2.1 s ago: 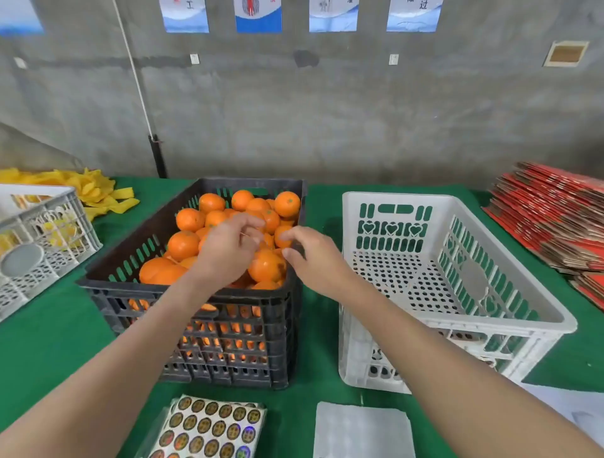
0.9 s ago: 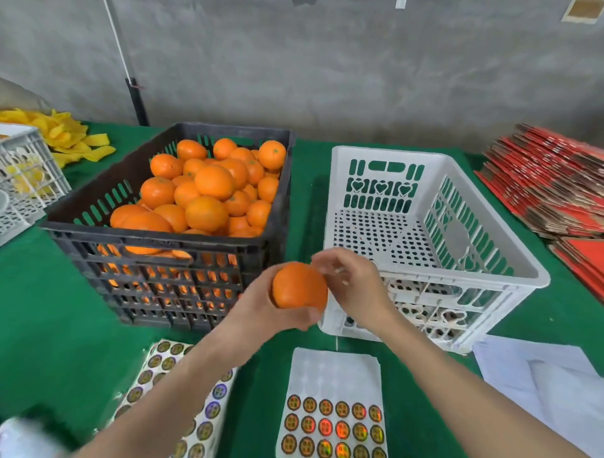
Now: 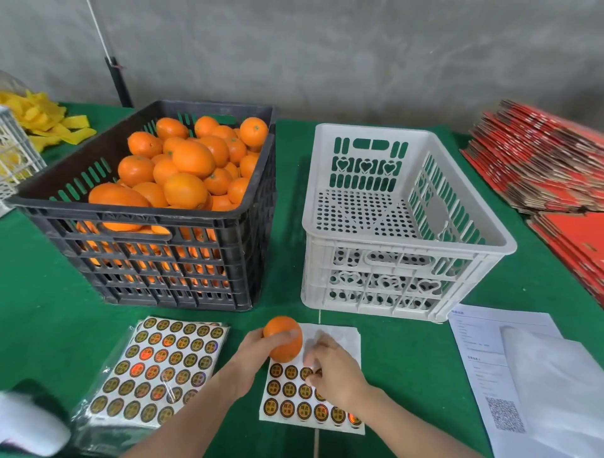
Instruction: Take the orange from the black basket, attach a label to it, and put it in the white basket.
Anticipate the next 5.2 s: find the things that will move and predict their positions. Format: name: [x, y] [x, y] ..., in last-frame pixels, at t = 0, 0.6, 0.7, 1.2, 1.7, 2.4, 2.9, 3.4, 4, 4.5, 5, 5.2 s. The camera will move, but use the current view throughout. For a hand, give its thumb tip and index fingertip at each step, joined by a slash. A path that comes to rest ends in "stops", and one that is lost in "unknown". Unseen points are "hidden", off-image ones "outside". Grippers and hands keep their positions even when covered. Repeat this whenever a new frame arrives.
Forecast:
orange: [282, 338] [279, 331] [282, 332] [280, 308] [276, 313] [285, 326] [298, 279] [305, 274] [332, 179] [351, 245] [349, 252] [349, 252]
orange: [192, 159] [192, 159] [192, 159] [192, 159] [192, 159] [192, 159] [192, 159] [192, 159] [192, 159] [192, 159] [197, 159] [198, 139]
partly used sticker sheet: [312, 378] [311, 362] [307, 343] [298, 328] [303, 328] [329, 351] stops
sticker sheet: hidden [309, 417] [309, 417] [289, 407] [284, 410] [280, 334] stops
round holographic sticker: hidden hidden hidden [306, 323] [306, 328] [323, 301] [303, 286] [313, 282] [340, 172] [344, 209] [347, 230] hidden
left hand: [302, 334]/[281, 329] [291, 339]/[291, 320] [294, 346]/[297, 320] [284, 324]/[302, 303] [271, 339]/[293, 304] [296, 346]/[292, 307] [303, 280]/[307, 265] [302, 268]/[313, 259] [262, 129]/[279, 154] [194, 163]/[211, 163] [215, 176]/[199, 144] [219, 143]/[184, 118]
right hand: [306, 370]/[301, 352] [309, 311]/[310, 316] [313, 296]/[313, 300] [300, 320]/[296, 300] [305, 325]/[306, 315] [322, 305]/[328, 305] [309, 281]/[313, 286] [311, 275]/[322, 279] [313, 188]/[325, 150] [356, 249]/[333, 239] [333, 188]/[331, 175] [316, 195]/[308, 191]

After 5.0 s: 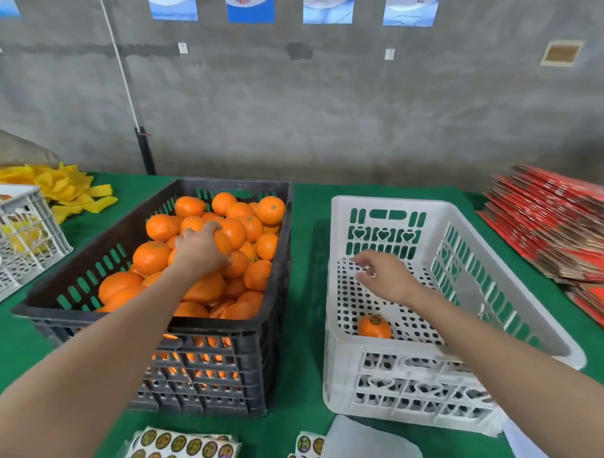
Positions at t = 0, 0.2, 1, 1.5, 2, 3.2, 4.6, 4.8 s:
orange: [213, 244] [217, 228] [335, 430] outside [319, 430] [330, 426] [395, 381] [365, 386]
partly used sticker sheet: [370, 441] [370, 441] [370, 441] outside outside outside [329, 402] [327, 376]
round holographic sticker: hidden hidden hidden hidden outside [340, 440] hidden hidden
round holographic sticker: hidden hidden hidden hidden hidden hidden [291, 411] [296, 396]
left hand: [232, 261]/[217, 228] [238, 232]/[204, 206] [355, 422]/[326, 415] [347, 451]/[333, 449] [319, 413]/[335, 417] [325, 403]/[347, 410] [316, 399]/[324, 385] [319, 375]/[330, 367]
right hand: [356, 273]/[353, 257] [346, 299]/[337, 294] outside outside/[329, 457] outside/[339, 456] [337, 428]/[339, 439] [374, 346]/[374, 338] [372, 326]/[364, 329]

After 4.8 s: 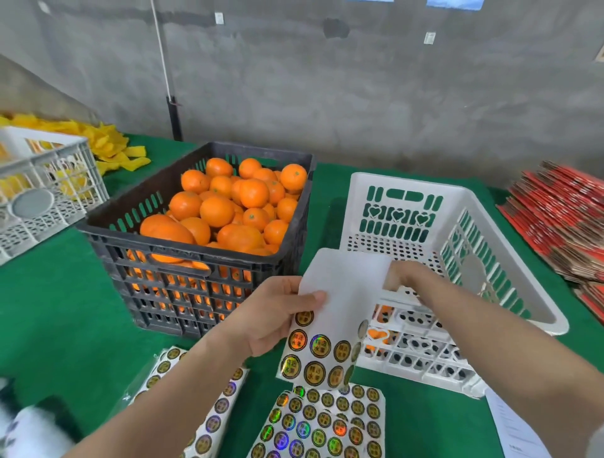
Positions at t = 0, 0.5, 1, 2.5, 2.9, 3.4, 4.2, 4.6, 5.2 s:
orange: [243, 240] [243, 240] [243, 240] [249, 215] [269, 196] [327, 222] [342, 241] [410, 245] [412, 316]
partly used sticker sheet: [330, 316] [336, 327] [344, 406] [333, 386] stops
round holographic sticker: [304, 316] [321, 317] [333, 399] [283, 203] [322, 197] [344, 228] [345, 248] [408, 243] hidden
left hand: [325, 300]/[334, 300] [328, 292]/[338, 299] [335, 367]/[337, 383] [262, 204]/[256, 209] [264, 176]/[295, 190] [327, 221]/[348, 214] [338, 240]/[353, 227] [326, 213]/[348, 234] [337, 239]/[351, 243]
right hand: [376, 285]/[368, 288] [331, 307]/[329, 304] [342, 400]/[343, 403] [283, 221]/[284, 205] [325, 193]/[322, 196] [343, 223]/[341, 232] [338, 241]/[339, 208] [406, 267]/[404, 238] [383, 244]/[378, 237]

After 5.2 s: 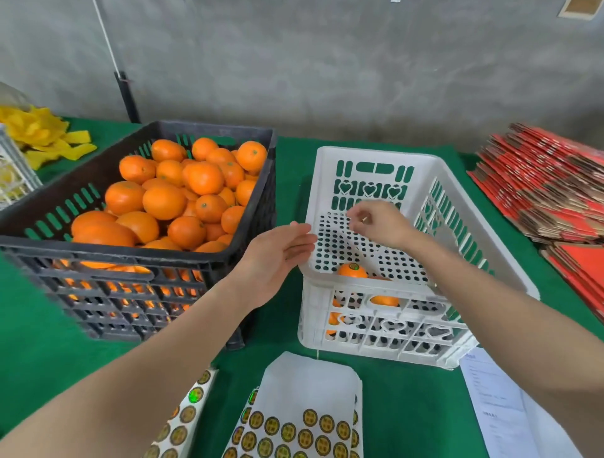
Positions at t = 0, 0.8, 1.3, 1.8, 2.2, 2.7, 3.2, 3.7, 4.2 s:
orange: [104, 241] [104, 241] [104, 241] [104, 241] [104, 241] [106, 234] [109, 226] [202, 202] [283, 246]
partly used sticker sheet: [304, 411] [288, 397] [268, 385] [266, 394] [288, 402] [287, 382] stops
round holographic sticker: hidden hidden [291, 382] [291, 392] [288, 351] [207, 201] [187, 205] [260, 206] [329, 223]
left hand: [297, 225]/[313, 227] [273, 363]/[268, 368] [254, 348]/[270, 354] [259, 354]/[274, 358] [270, 375]/[269, 365] [153, 211]/[148, 190] [147, 212]/[131, 213] [223, 184]/[256, 191] [273, 202]/[315, 241]
right hand: [351, 224]/[345, 216] [315, 378]/[306, 374] [292, 375]/[287, 372] [292, 384]/[292, 386] [293, 349]/[295, 354] [206, 224]/[203, 202] [192, 226]/[186, 206] [265, 202]/[260, 206] [333, 215]/[329, 224]

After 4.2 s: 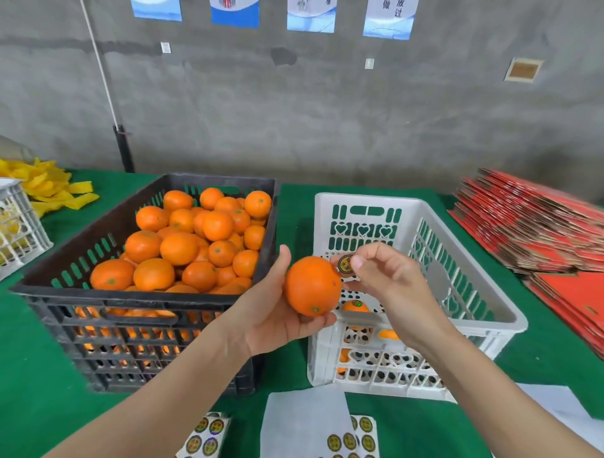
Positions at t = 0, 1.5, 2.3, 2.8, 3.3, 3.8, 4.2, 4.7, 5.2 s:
orange: [312, 285] [349, 301] [421, 333] [406, 361] stops
partly used sticker sheet: [307, 425] [307, 425] [307, 425] [309, 450] [302, 437] [290, 448] [291, 448] [281, 444] [289, 456]
round holographic sticker: [346, 264] [347, 309] hidden hidden hidden hidden hidden hidden hidden
round holographic sticker: hidden hidden hidden hidden hidden [325, 417] [326, 424] [320, 423] [322, 376]
left hand: [295, 247]/[329, 281] [329, 265]/[348, 320] [295, 329]/[309, 353] [319, 418]/[296, 381] [318, 407]/[309, 403] [314, 398]/[321, 400] [314, 405]/[324, 401] [313, 407]/[324, 401] [308, 427]/[312, 407]
right hand: [349, 258]/[346, 265] [340, 299]/[353, 244] [396, 344]/[374, 324] [360, 259]/[352, 261] [339, 404]/[331, 399] [320, 418]/[320, 408] [322, 424]/[323, 420] [315, 419]/[324, 423] [330, 376]/[325, 380]

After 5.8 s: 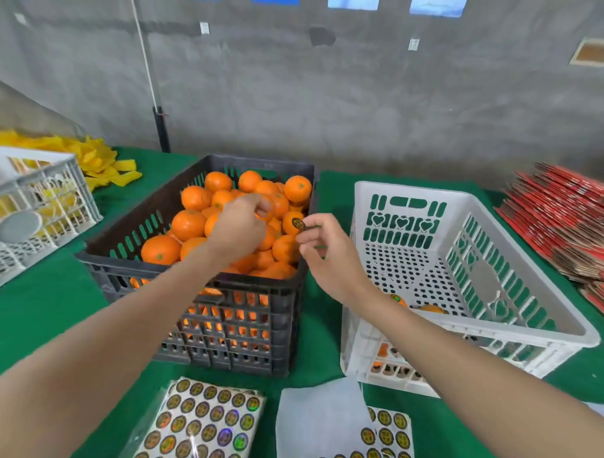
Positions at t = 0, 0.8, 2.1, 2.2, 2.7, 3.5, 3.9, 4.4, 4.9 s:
orange: [275, 205] [260, 208] [379, 264] [382, 264] [387, 264] [419, 294] [428, 288] [450, 273] [450, 273]
partly used sticker sheet: [324, 422] [324, 422] [324, 422] [324, 422] [324, 422] [324, 422] [324, 422] [327, 448] [333, 418]
round holographic sticker: [298, 223] [301, 224] [396, 265] [392, 266] [393, 267] hidden hidden hidden hidden
left hand: [255, 219]/[266, 207] [258, 228]/[265, 190] [372, 246]/[398, 246] [375, 248]/[399, 246] [379, 239]/[400, 243] [298, 221]/[309, 222] [339, 250]/[350, 250] [340, 347]/[348, 354] [344, 383]/[342, 382]
right hand: [304, 245]/[301, 227] [302, 240]/[303, 224] [391, 259]/[393, 267] [388, 261]/[393, 268] [390, 261]/[409, 217] [430, 303]/[403, 284] [405, 244]/[398, 244] [345, 401]/[360, 404] [367, 396]/[365, 369]

